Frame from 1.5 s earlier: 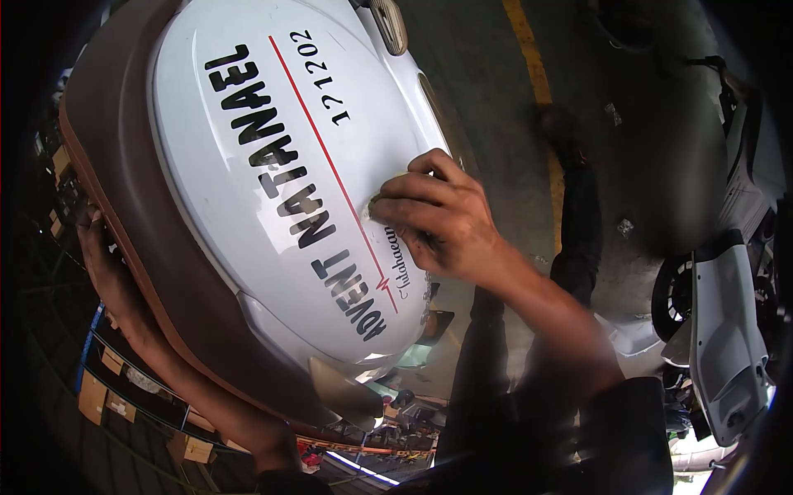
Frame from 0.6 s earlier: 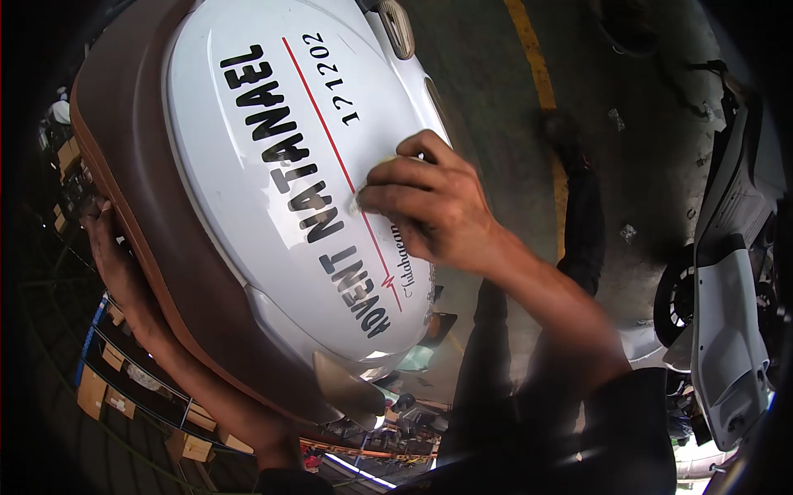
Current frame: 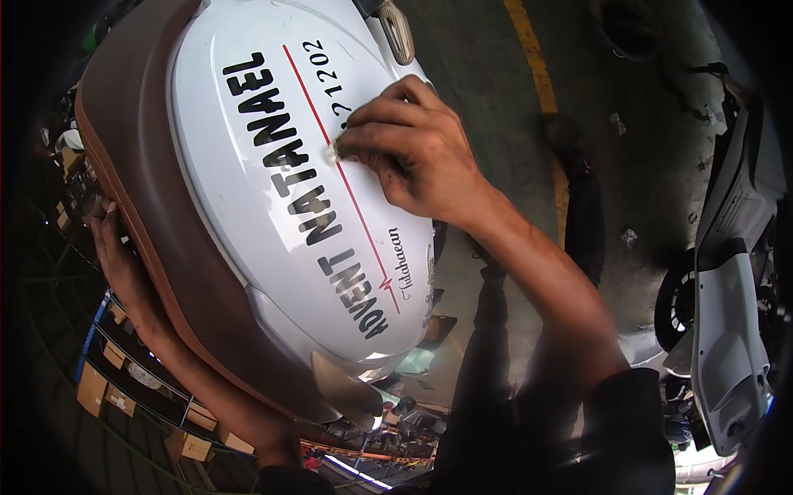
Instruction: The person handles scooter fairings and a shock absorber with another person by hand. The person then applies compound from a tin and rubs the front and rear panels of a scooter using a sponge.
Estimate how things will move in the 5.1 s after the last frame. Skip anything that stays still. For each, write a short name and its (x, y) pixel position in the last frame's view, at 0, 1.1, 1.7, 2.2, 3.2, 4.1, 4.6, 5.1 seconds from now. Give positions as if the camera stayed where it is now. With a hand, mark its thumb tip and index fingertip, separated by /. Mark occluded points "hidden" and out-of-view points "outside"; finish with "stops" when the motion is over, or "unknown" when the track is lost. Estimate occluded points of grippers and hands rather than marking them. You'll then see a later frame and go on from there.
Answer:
dirty yellow sponge: (336, 152) (370, 88) (358, 72) (331, 40) (314, 36) (315, 42) (289, 38) (259, 18)
left hand: (108, 205)/(117, 197) (109, 216)/(122, 226) (107, 221)/(128, 221) (114, 220)/(128, 229) (115, 216)/(130, 228) (115, 204)/(131, 224) stops
right hand: (373, 169)/(347, 160) (380, 90)/(369, 72) (375, 83)/(365, 69) (348, 49)/(338, 34) (336, 42)/(324, 28) (334, 41)/(316, 30) (323, 38)/(294, 25) (291, 12)/(265, 5)

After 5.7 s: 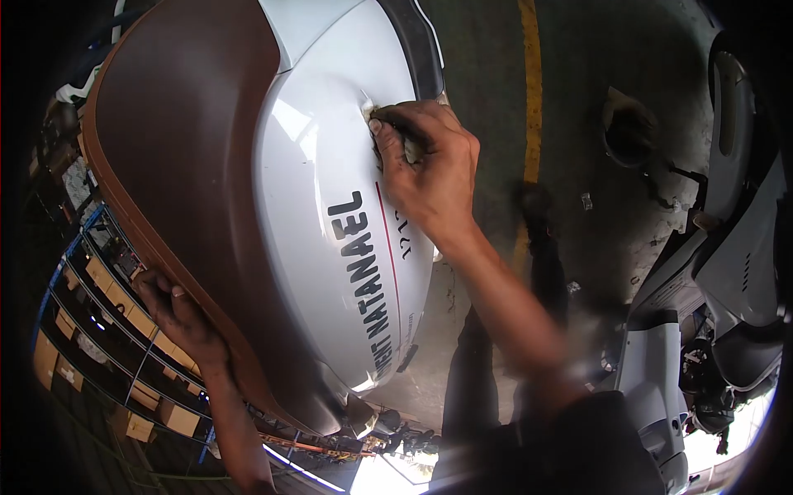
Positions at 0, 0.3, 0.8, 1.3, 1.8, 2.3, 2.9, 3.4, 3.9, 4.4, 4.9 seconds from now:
dirty yellow sponge: (372, 115) (372, 119) (357, 111) (345, 168) (329, 182) (277, 220) (301, 286) (291, 182) (283, 97) (300, 151) (346, 103)
left hand: (171, 283)/(170, 281) (171, 284)/(169, 280) (173, 283)/(170, 282) (171, 283)/(172, 279) (173, 282)/(172, 282) (178, 275)/(174, 275) (190, 267)/(178, 272) (187, 265)/(174, 266) (188, 275)/(175, 275) (186, 276)/(178, 278) (183, 273)/(172, 265)
right hand: (386, 136)/(385, 121) (386, 136)/(382, 124) (373, 126)/(368, 108) (370, 173)/(354, 158) (363, 178)/(340, 165) (322, 232)/(287, 218) (341, 295)/(301, 287) (328, 186)/(309, 170) (298, 104)/(285, 91) (334, 150)/(315, 136) (367, 104)/(363, 97)

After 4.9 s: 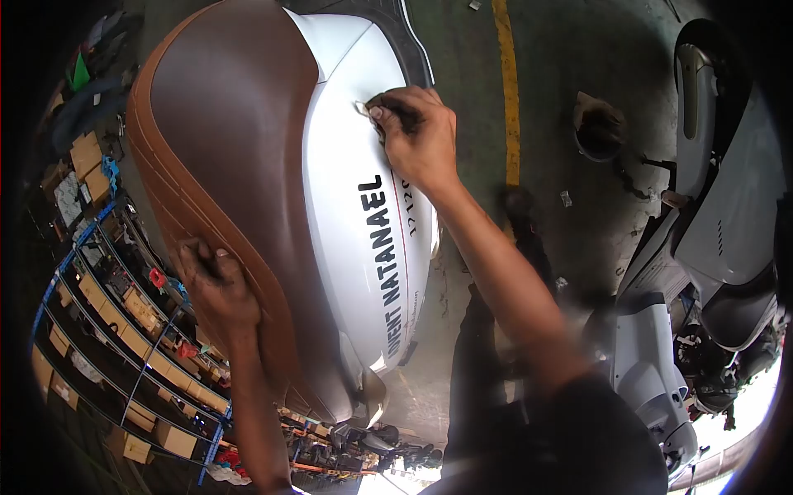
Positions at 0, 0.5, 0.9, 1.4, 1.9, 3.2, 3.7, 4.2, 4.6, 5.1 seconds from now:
dirty yellow sponge: (365, 110) (399, 144) (377, 122) (397, 141) (370, 115) (381, 133) (448, 156) (458, 167) (430, 202) (448, 180)
left hand: (219, 247)/(203, 244) (222, 246)/(204, 244) (213, 249)/(200, 250) (211, 251)/(201, 259) (210, 252)/(204, 259) (211, 254)/(204, 268) (206, 251)/(201, 260) (204, 256)/(200, 265) (203, 256)/(200, 260) (203, 255)/(202, 259)
right hand: (382, 111)/(378, 105) (400, 141)/(395, 130) (391, 125)/(383, 112) (407, 144)/(399, 133) (385, 118)/(378, 106) (394, 139)/(387, 124) (451, 153)/(450, 142) (451, 180)/(465, 156) (427, 207)/(430, 176) (427, 189)/(443, 167)

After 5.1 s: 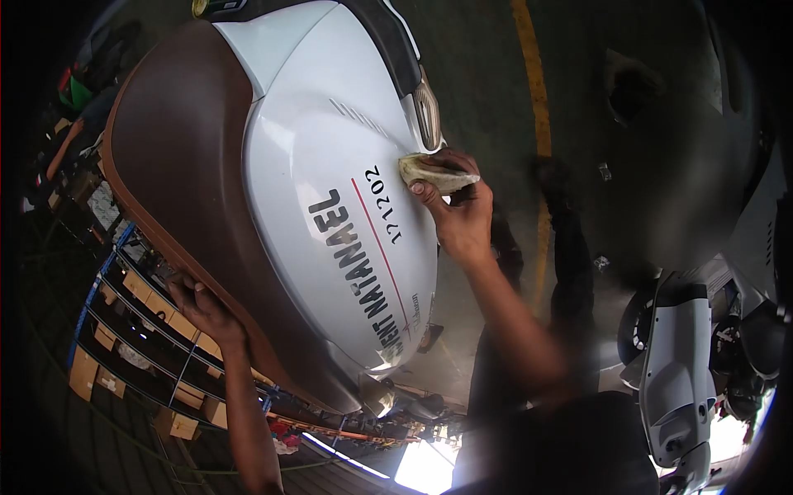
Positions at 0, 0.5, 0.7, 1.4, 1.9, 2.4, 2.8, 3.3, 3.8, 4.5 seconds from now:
dirty yellow sponge: (434, 174) (428, 187) (412, 154) (344, 141) (356, 167) (314, 150) (270, 128) (318, 232) (327, 107) (302, 84)
left hand: (192, 281)/(199, 279) (196, 283)/(197, 279) (195, 281)/(197, 281) (194, 287)/(199, 292) (193, 285)/(199, 288) (199, 281)/(201, 283) (207, 277)/(203, 282) (207, 271)/(200, 274) (205, 288)/(204, 286) (226, 324)/(201, 301)
right hand: (408, 188)/(427, 159) (430, 197)/(413, 166) (418, 165)/(399, 140) (359, 150)/(321, 115) (368, 177)/(334, 145) (333, 160)/(295, 121) (284, 139)/(248, 108) (346, 253)/(296, 219) (342, 118)/(316, 82) (318, 102)/(288, 60)

